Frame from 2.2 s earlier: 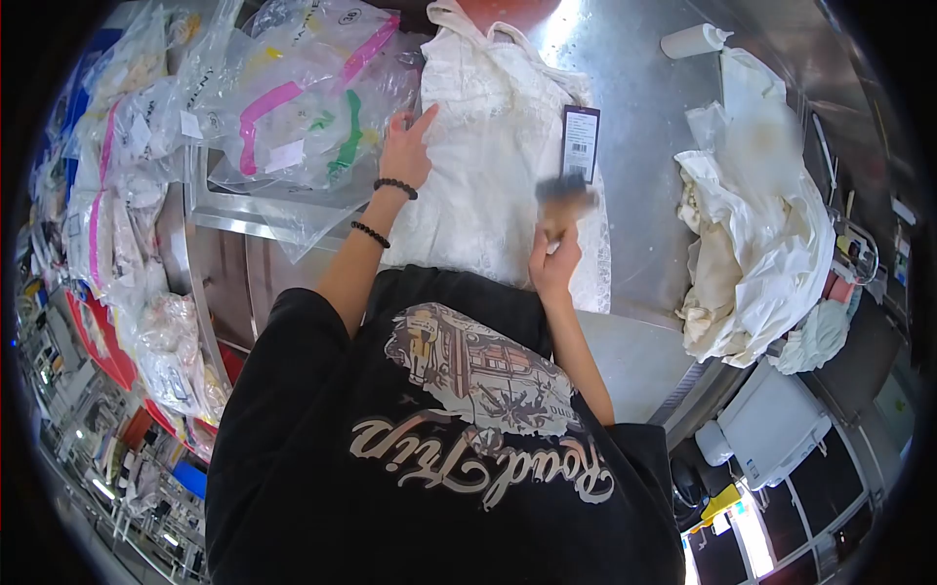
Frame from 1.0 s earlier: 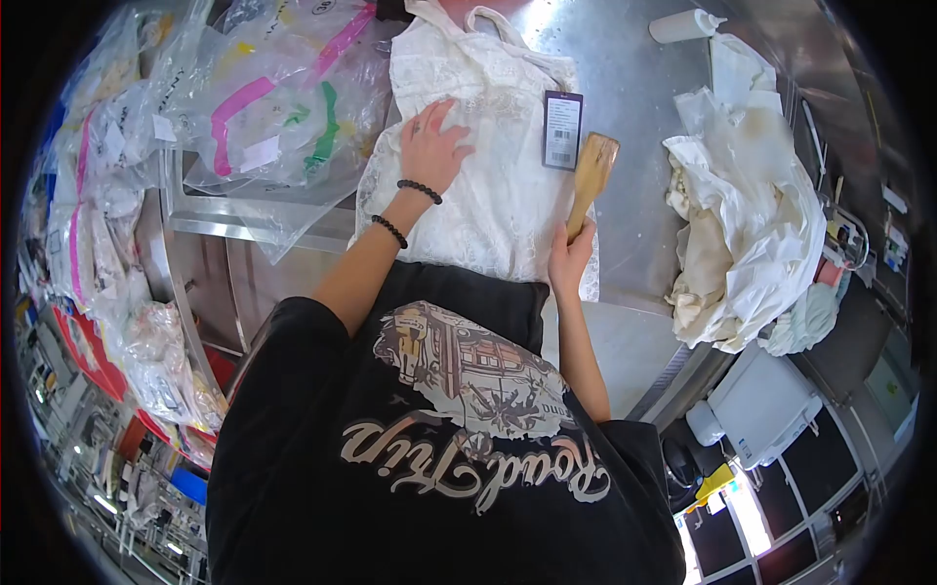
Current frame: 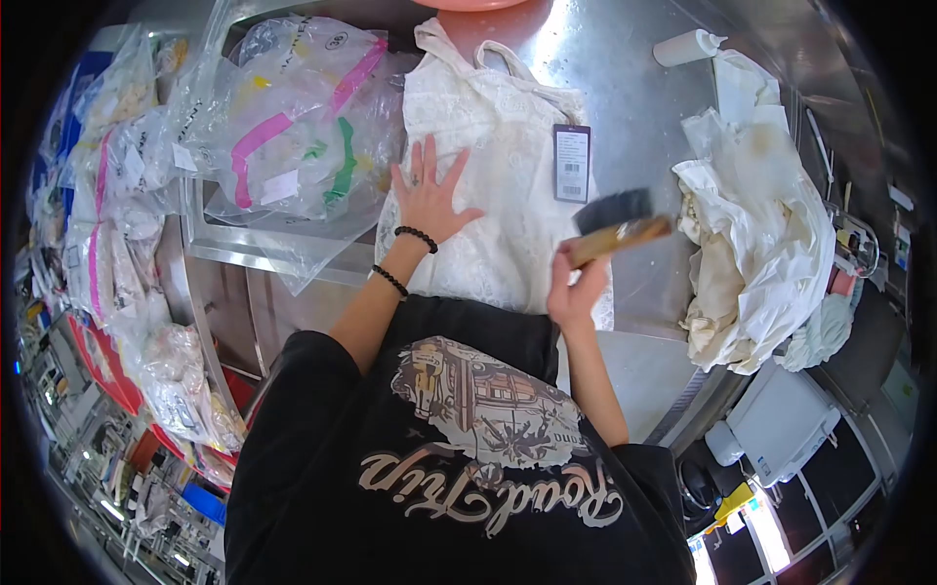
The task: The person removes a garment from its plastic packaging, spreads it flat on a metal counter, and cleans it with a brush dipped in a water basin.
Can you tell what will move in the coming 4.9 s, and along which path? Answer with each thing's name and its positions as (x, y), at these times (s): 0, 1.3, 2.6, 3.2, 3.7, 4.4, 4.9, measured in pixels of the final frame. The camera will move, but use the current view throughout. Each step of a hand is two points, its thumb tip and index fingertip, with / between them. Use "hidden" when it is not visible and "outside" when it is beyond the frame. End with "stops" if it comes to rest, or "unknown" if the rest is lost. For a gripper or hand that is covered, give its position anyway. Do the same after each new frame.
wooden scrub brush: (615, 237) (541, 254) (541, 254) (539, 255) (605, 262) (590, 278) (530, 156)
white squeeze bottle: (687, 48) (674, 36) (633, 145) (669, 103) stops
left hand: (475, 206)/(465, 155) (445, 165)/(433, 128) stops
right hand: (553, 254)/(560, 241) (666, 36)/(692, 42) (619, 149)/(636, 143) (565, 262)/(571, 248) (534, 260)/(538, 255) (520, 242)/(533, 240) (531, 199)/(546, 192)

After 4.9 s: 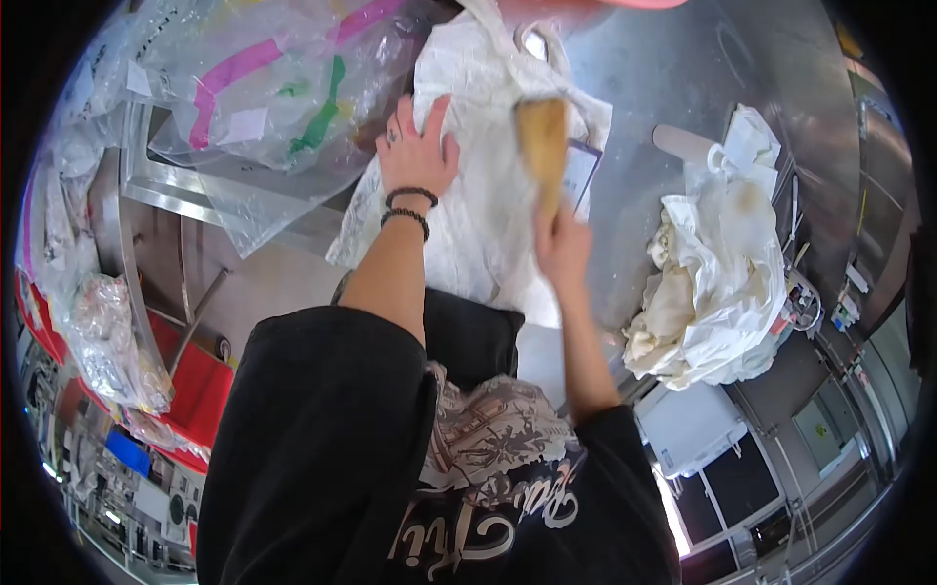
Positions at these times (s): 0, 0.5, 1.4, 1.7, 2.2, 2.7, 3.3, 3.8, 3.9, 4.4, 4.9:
wooden scrub brush: (548, 161) (541, 175) (529, 201) (508, 198) (498, 193) (511, 190) (520, 179) (508, 183) (546, 168) (645, 201) (657, 217)
left hand: (444, 142)/(442, 102) (448, 135)/(445, 93) (450, 138)/(445, 95) (473, 188)/(465, 128) (482, 204)/(470, 125) unknown
right hand: (535, 206)/(550, 201) outside (507, 248)/(529, 221) (498, 255)/(507, 223) (504, 252)/(505, 220) (513, 247)/(512, 215) (537, 219)/(542, 195) (533, 222)/(535, 195) (542, 216)/(550, 189) (617, 234)/(638, 219) (582, 146)/(589, 143)

